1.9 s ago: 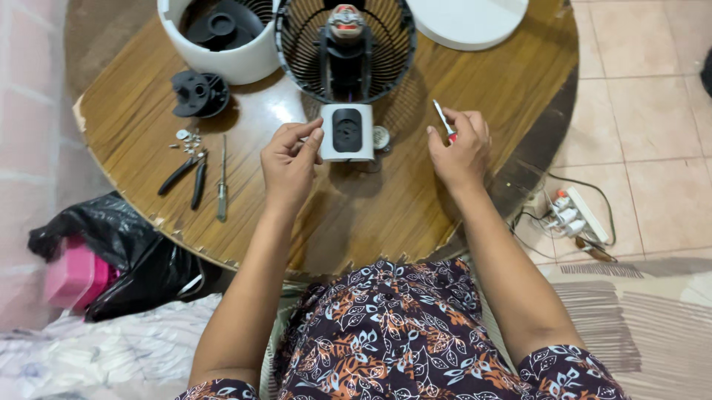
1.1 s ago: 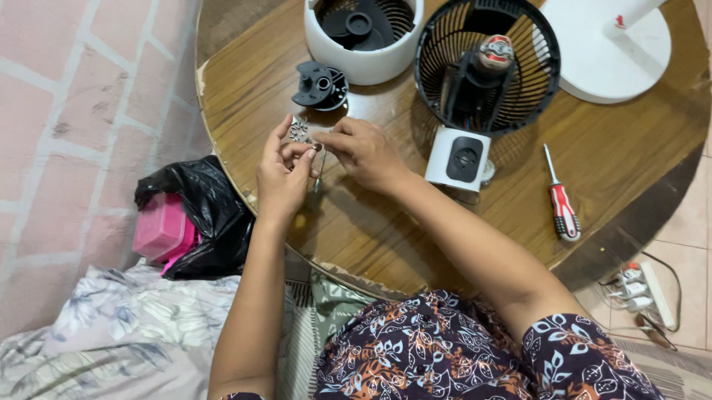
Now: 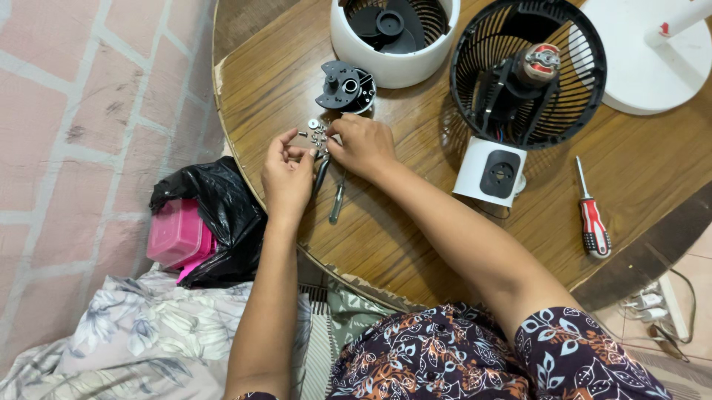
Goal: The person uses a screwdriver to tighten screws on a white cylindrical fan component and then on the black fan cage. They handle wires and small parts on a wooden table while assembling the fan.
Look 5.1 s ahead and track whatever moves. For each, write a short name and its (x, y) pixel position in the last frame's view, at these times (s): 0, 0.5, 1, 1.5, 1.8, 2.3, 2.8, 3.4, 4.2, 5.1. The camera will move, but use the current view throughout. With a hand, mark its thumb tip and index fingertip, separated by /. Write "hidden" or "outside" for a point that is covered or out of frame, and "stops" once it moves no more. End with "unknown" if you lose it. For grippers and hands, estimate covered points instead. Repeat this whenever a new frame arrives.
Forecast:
white cylindrical fan housing: (491, 172) (491, 172) (503, 181) (494, 164) (510, 152) (538, 141) (544, 142) (547, 143) (548, 146) (546, 158)
black fan cage with motor: (527, 73) (527, 73) (527, 73) (509, 67) (519, 63) (528, 62) (526, 63) (526, 65) (527, 66) (531, 70)
red and white handled screwdriver: (592, 222) (592, 222) (592, 222) (573, 207) (564, 208) (540, 221) (540, 198) stops
metal screwdriver shaft: (582, 177) (582, 177) (582, 177) (568, 171) (563, 159) (529, 178) (542, 159) (542, 160) (541, 162) hidden
small round silver motor: (521, 183) (521, 183) (521, 183) (516, 186) (513, 188) (507, 191) (507, 192) (510, 194) (509, 196) hidden
left hand: (311, 151)/(296, 132) (408, 173)/(405, 163) (477, 206)/(475, 172) (473, 187)/(471, 181) (491, 179)/(487, 176) (518, 176)/(499, 132) (525, 179)/(503, 135) (528, 181)/(505, 135) (527, 182)/(507, 135) (523, 191)/(524, 150)
right hand: (326, 140)/(332, 135) (445, 183)/(462, 188) (574, 215)/(584, 221) (582, 221)/(597, 217) (576, 221)/(591, 217) (561, 243)/(576, 223) (568, 220)/(573, 195) (569, 218)/(572, 194) (563, 217)/(571, 194) (555, 220)/(572, 194)

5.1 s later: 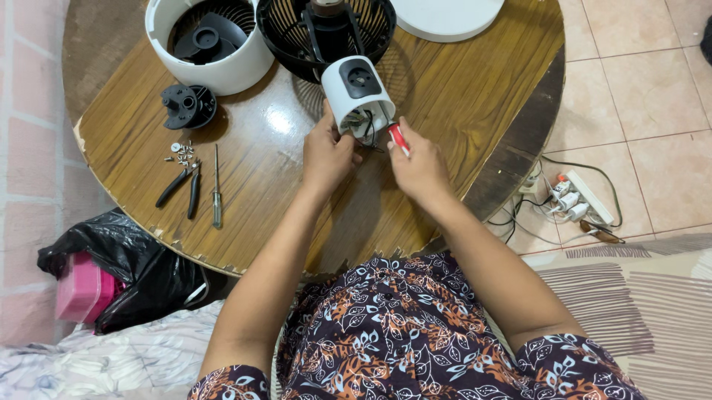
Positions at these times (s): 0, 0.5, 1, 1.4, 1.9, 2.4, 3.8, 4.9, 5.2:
white cylindrical fan housing: (358, 94) (362, 93) (363, 94) (364, 96) (361, 106) (362, 116) (358, 127) (353, 123) (352, 119)
black fan cage with motor: (326, 29) (326, 29) (327, 27) (328, 29) (325, 33) (324, 39) (324, 44) stops
red and white handled screwdriver: (398, 138) (412, 147) (407, 137) (407, 152) (400, 141) (400, 155) (402, 176) (397, 177) (395, 175)
left hand: (350, 129)/(338, 94) (355, 128)/(335, 94) (356, 130)/(339, 93) (356, 134)/(333, 97) (358, 138)/(332, 103) (357, 150)/(334, 117) (353, 161)/(330, 131) (344, 157)/(324, 129) (344, 152)/(323, 125)
right hand: (393, 144)/(403, 118) (423, 136)/(406, 126) (398, 149)/(410, 116) (416, 139)/(398, 139) (398, 149)/(402, 132) (394, 161)/(398, 138) (405, 169)/(394, 155) (404, 164)/(392, 164) (401, 163)/(389, 156)

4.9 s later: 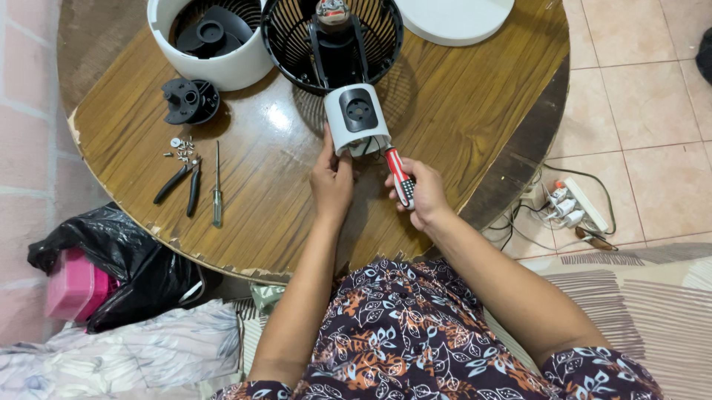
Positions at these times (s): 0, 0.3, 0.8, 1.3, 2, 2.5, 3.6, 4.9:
white cylindrical fan housing: (357, 119) (356, 114) (355, 121) (354, 123) (357, 125) (357, 127) (356, 130) (373, 86)
black fan cage with motor: (333, 38) (329, 36) (330, 40) (331, 39) (332, 41) (333, 43) (332, 47) (343, 17)
red and white handled screwdriver: (398, 174) (396, 172) (394, 165) (391, 172) (394, 167) (391, 174) (394, 179) (417, 127)
left hand: (346, 152)/(327, 124) (346, 147)/(327, 119) (346, 153)/(326, 125) (347, 155)/(325, 128) (349, 155)/(328, 128) (349, 157)/(327, 130) (348, 161)/(327, 134) (360, 126)/(342, 90)
right hand: (406, 162)/(394, 161) (403, 160)/(391, 154) (390, 172)/(394, 153) (394, 169)/(388, 157) (387, 172)/(391, 155) (395, 171)/(388, 160) (404, 166)/(385, 164) (416, 139)/(423, 117)

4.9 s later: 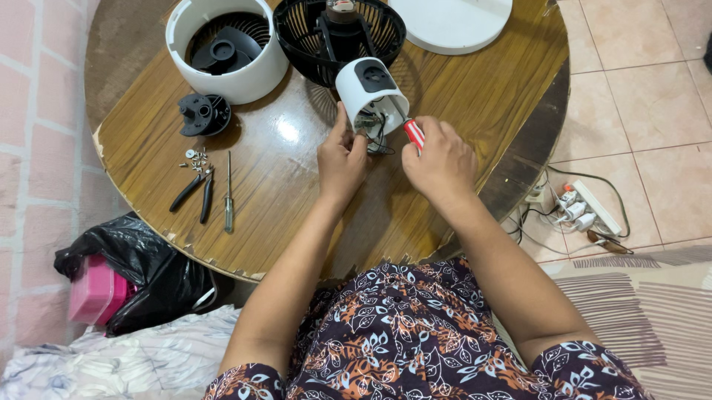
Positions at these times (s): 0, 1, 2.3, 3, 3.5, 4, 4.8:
white cylindrical fan housing: (372, 96) (370, 94) (335, 138) (331, 149) (329, 157) (330, 158) (316, 157)
black fan cage with motor: (339, 32) (338, 33) (327, 56) (327, 62) (329, 56) (331, 52) (336, 53)
red and white handled screwdriver: (414, 133) (414, 137) (418, 156) (431, 167) stops
metal screwdriver shaft: (398, 110) (396, 108) (399, 131) hidden hidden hidden hidden
small round silver motor: (378, 147) (378, 142) (342, 158) stops
left hand: (361, 135)/(342, 101) (360, 135)/(340, 101) (320, 157)/(328, 151) (313, 169)/(319, 153) (312, 177)/(316, 158) (306, 180)/(304, 149) (293, 185)/(291, 155)
right hand: (414, 144)/(420, 123) (416, 152)/(420, 122) (415, 160)/(423, 144) (356, 117)/(354, 109) (356, 107)/(355, 90) (357, 102)/(356, 90) (353, 103)/(353, 98)

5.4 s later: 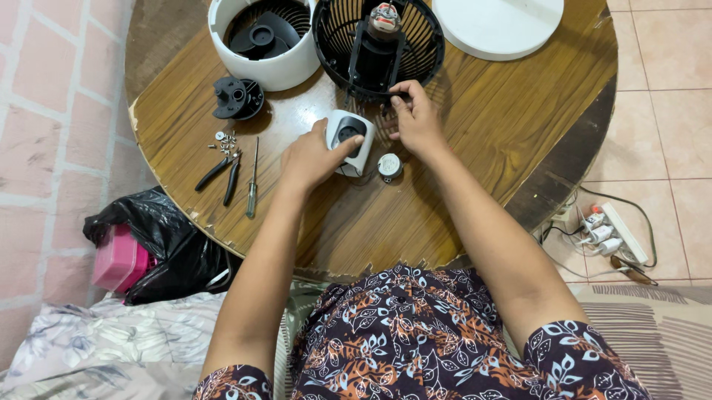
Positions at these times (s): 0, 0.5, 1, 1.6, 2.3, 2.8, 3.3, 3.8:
red and white handled screwdriver: hidden hidden hidden hidden (452, 156) (458, 154) (386, 177) (425, 189)
metal screwdriver shaft: hidden hidden hidden hidden (436, 136) (450, 121) (367, 171) (365, 172)
left hand: (361, 140)/(322, 121) (356, 154)/(339, 125) (359, 159)/(324, 125) (370, 174)/(326, 136) (370, 180)/(329, 138) (354, 178)/(298, 142) (360, 175)/(365, 162) (346, 167)/(358, 166)
right hand: (392, 98)/(392, 90) (398, 91)/(397, 85) (401, 93)/(400, 87) (402, 103)/(400, 95) (443, 157)/(458, 154) (450, 151)/(456, 145) (386, 180)/(388, 176) (389, 188)/(405, 175)

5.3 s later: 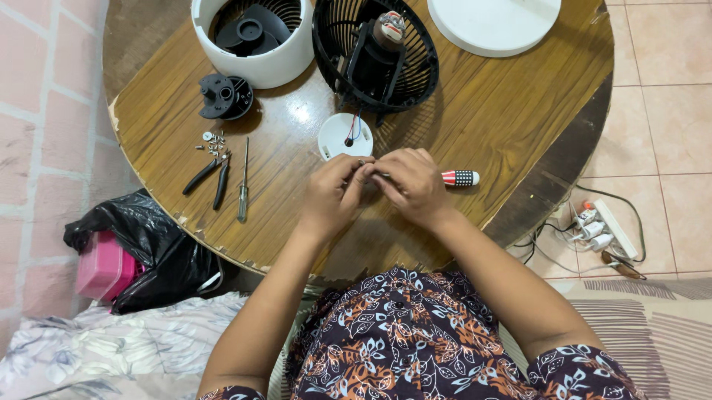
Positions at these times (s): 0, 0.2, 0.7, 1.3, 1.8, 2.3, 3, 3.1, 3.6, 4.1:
metal screwdriver shaft: (372, 169) (380, 155) (388, 119) (370, 123) (365, 124) (364, 124) (360, 125) (364, 123) (371, 119) (432, 117)
left hand: (368, 166)/(369, 158) (372, 166)/(355, 144) (370, 161)/(332, 111) (365, 166)/(331, 111) (366, 166)/(331, 111) (366, 167)/(330, 112) (366, 166)/(330, 112) (366, 166)/(330, 111) (364, 166)/(330, 112) (369, 166)/(319, 106)
right hand: (373, 178)/(374, 166) (385, 153)/(387, 143) (381, 122)/(388, 118) (363, 125)/(373, 118) (359, 128)/(369, 120) (358, 128)/(370, 121) (357, 128)/(360, 119) (360, 127)/(362, 118) (363, 123)/(370, 116) (423, 129)/(427, 119)

